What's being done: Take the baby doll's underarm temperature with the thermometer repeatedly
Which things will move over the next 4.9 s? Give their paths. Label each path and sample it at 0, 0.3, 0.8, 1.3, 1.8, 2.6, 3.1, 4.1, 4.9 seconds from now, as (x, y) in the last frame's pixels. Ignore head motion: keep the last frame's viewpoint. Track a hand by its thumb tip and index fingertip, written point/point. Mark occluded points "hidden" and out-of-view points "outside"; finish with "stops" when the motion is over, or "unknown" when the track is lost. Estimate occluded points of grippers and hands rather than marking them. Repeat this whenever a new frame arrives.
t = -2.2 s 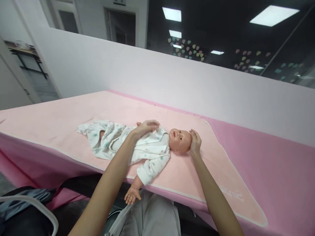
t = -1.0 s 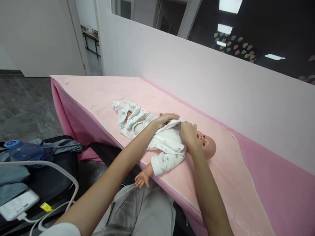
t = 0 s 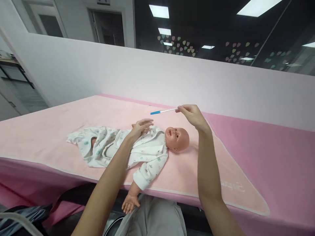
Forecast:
glass thermometer with blue end: (164, 111) (151, 114) (152, 115) (155, 117) (147, 122) (145, 120) (145, 123) stops
left hand: (151, 124)/(152, 122) (139, 116)/(138, 114) (140, 117)/(141, 116) (143, 120)/(142, 122) (135, 117)/(138, 119) (132, 115)/(137, 119) (131, 124)/(137, 122) (135, 121)/(140, 120) (136, 119)/(138, 123)
right hand: (178, 106)/(175, 112) (163, 111)/(162, 116) (164, 112)/(165, 121) (167, 113)/(168, 122) (159, 117)/(168, 128) (157, 113)/(162, 124) (157, 119)/(163, 128) stops

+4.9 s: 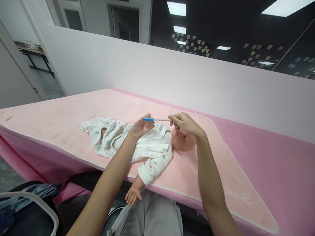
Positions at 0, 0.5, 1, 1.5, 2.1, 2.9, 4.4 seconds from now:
glass thermometer with blue end: (157, 119) (187, 157) (177, 155) hidden hidden hidden hidden
left hand: (146, 114)/(146, 119) (165, 135)/(167, 133) (164, 137)/(168, 133) (162, 137)/(165, 134) (163, 135)/(164, 134) (162, 135)/(164, 132) (162, 134)/(164, 131)
right hand: (169, 115)/(173, 125) (199, 160)/(204, 173) (173, 155)/(176, 159) (165, 148)/(159, 143) (166, 146)/(160, 143) stops

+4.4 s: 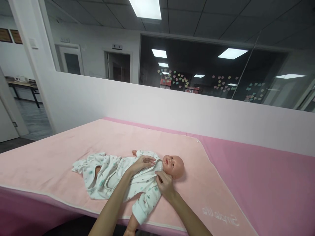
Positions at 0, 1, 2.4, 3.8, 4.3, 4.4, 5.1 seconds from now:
right hand: (158, 176)/(154, 174) (156, 168)/(154, 167) (157, 168)/(156, 166) (158, 169)/(155, 169) stops

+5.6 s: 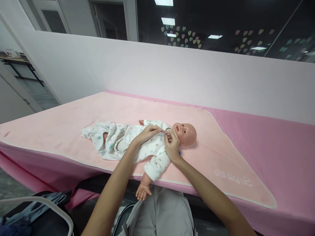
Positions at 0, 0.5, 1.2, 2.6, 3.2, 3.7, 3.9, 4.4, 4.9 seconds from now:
left hand: (162, 130)/(164, 132) (146, 137)/(149, 136) (149, 139)/(151, 137) (148, 139)/(150, 138) (148, 139)/(152, 137) (141, 146)/(144, 138) (140, 146)/(142, 139) (139, 144)/(141, 141) (138, 144)/(142, 140)
right hand: (167, 135)/(164, 134) (153, 138)/(148, 135) (155, 137)/(150, 135) (152, 140)/(148, 135) (151, 138)/(148, 134) (149, 139)/(146, 134) (143, 142)/(141, 138) (144, 140)/(145, 141) (144, 140)/(145, 141)

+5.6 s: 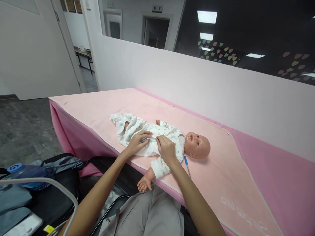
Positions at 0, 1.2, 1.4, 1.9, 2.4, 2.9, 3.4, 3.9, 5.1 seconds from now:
right hand: (157, 139)/(157, 140) (157, 139)/(156, 140) (157, 139)/(156, 140) (157, 139)/(156, 140) (157, 139)/(156, 140) (157, 139)/(157, 140) (157, 139)/(156, 140) (157, 139)/(156, 140) (192, 180)/(191, 180)

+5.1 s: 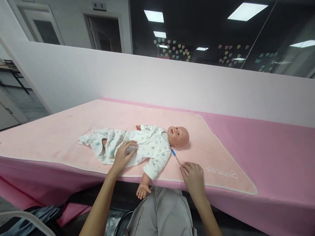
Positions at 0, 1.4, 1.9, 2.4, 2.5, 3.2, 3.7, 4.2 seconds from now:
glass thermometer with blue end: (177, 159) (177, 144) (190, 135) (161, 150) (166, 146) (179, 136) (173, 146) (179, 144)
right hand: (183, 166)/(182, 167) (184, 133)/(179, 145) (172, 130)/(170, 146) (156, 141)/(157, 153) (159, 138)/(157, 150) (173, 132)/(178, 140) (170, 139)/(180, 144) (182, 133)/(190, 140)

